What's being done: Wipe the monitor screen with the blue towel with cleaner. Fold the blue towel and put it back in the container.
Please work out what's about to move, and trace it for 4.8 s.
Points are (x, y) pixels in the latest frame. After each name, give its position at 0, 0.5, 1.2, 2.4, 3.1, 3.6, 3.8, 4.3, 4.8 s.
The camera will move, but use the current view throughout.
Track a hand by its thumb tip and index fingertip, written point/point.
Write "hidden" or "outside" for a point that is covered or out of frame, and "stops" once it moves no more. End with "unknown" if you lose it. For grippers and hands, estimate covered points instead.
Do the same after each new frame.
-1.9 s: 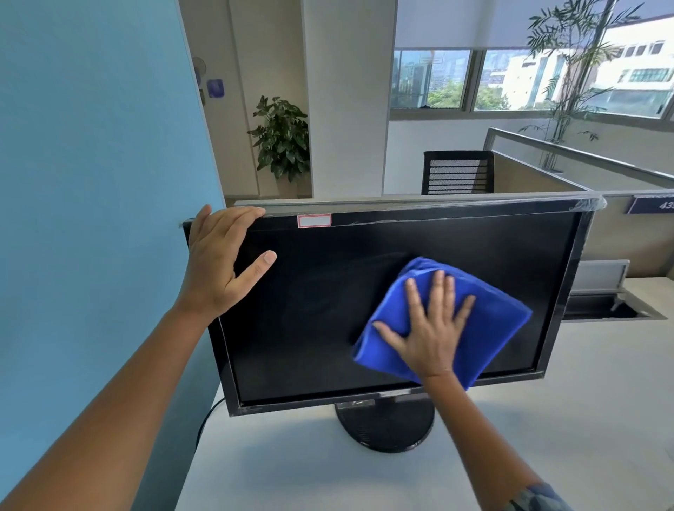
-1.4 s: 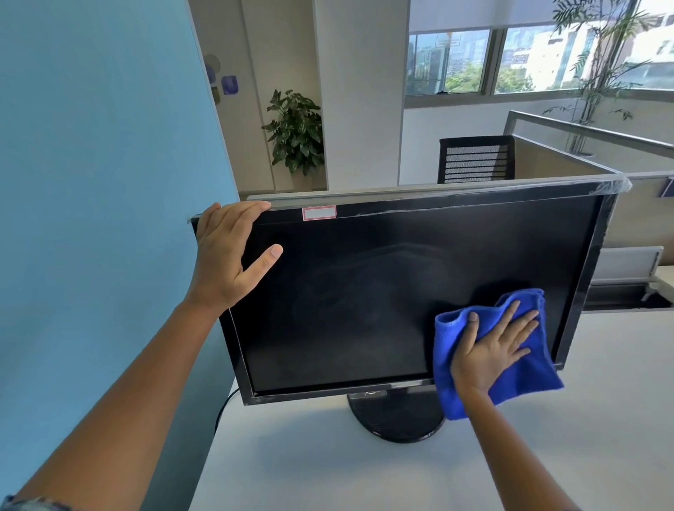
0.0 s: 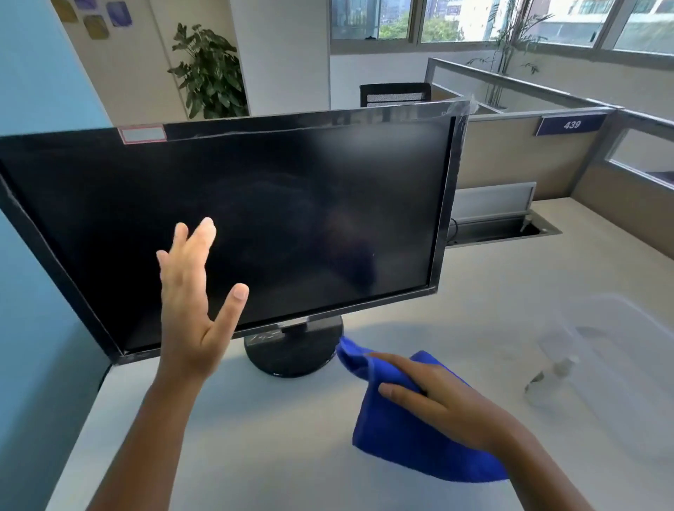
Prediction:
blue towel: (421, 421) (422, 459) (411, 466) (427, 470) (461, 461) (466, 462) (473, 446) (471, 467) (470, 462)
left hand: (239, 276)/(212, 228) (383, 432)/(377, 411) (391, 452)/(369, 410) (404, 456)/(374, 404) (400, 395)/(390, 371) (400, 395)/(397, 386) (406, 394)/(407, 388) outside/(427, 480) (452, 456)/(429, 419)
right hand: (380, 380)/(358, 357) (386, 431)/(386, 413) (416, 416)/(423, 394) (431, 419)/(429, 381) (440, 393)/(425, 359) (448, 382)/(437, 375) (471, 385)/(455, 374) (491, 497)/(479, 464) (453, 444)/(444, 425)

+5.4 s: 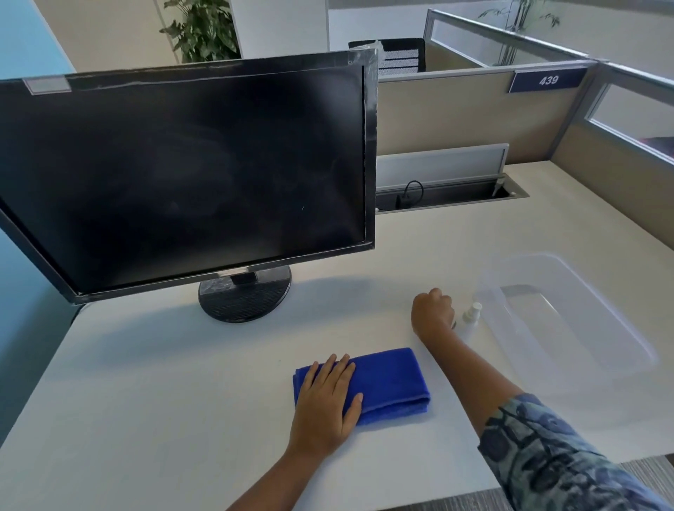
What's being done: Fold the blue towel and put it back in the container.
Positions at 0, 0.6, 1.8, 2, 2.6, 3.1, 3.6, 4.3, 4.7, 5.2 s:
blue towel: (366, 388) (366, 388) (366, 388) (366, 388) (366, 388) (366, 388) (366, 388) (366, 388) (365, 392) (438, 347)
small white spray bottle: (468, 321) (468, 321) (460, 332) (462, 334) (468, 326) (530, 271) (518, 285) (527, 287) stops
small clear bottle cap: (461, 301) (491, 293) (473, 317) (474, 320) (476, 313) (557, 253) (524, 269) (532, 266) (538, 264) (538, 264)
left hand: (359, 394)/(353, 369) (415, 355)/(395, 322) (476, 324)/(470, 317) (479, 326)/(473, 320) (454, 337)/(449, 311) (392, 349)/(386, 342) (391, 352)/(387, 352) (389, 354)/(383, 355) (342, 377)/(329, 356) (380, 349)/(372, 342)
right hand: (424, 312)/(429, 300) (485, 297)/(483, 282) (466, 320)/(470, 315) (465, 324)/(470, 319) (463, 321)/(471, 302) (536, 261)/(569, 238) (516, 273)/(530, 255) (512, 270)/(527, 248) (399, 384)/(395, 341) (472, 342)/(471, 329)

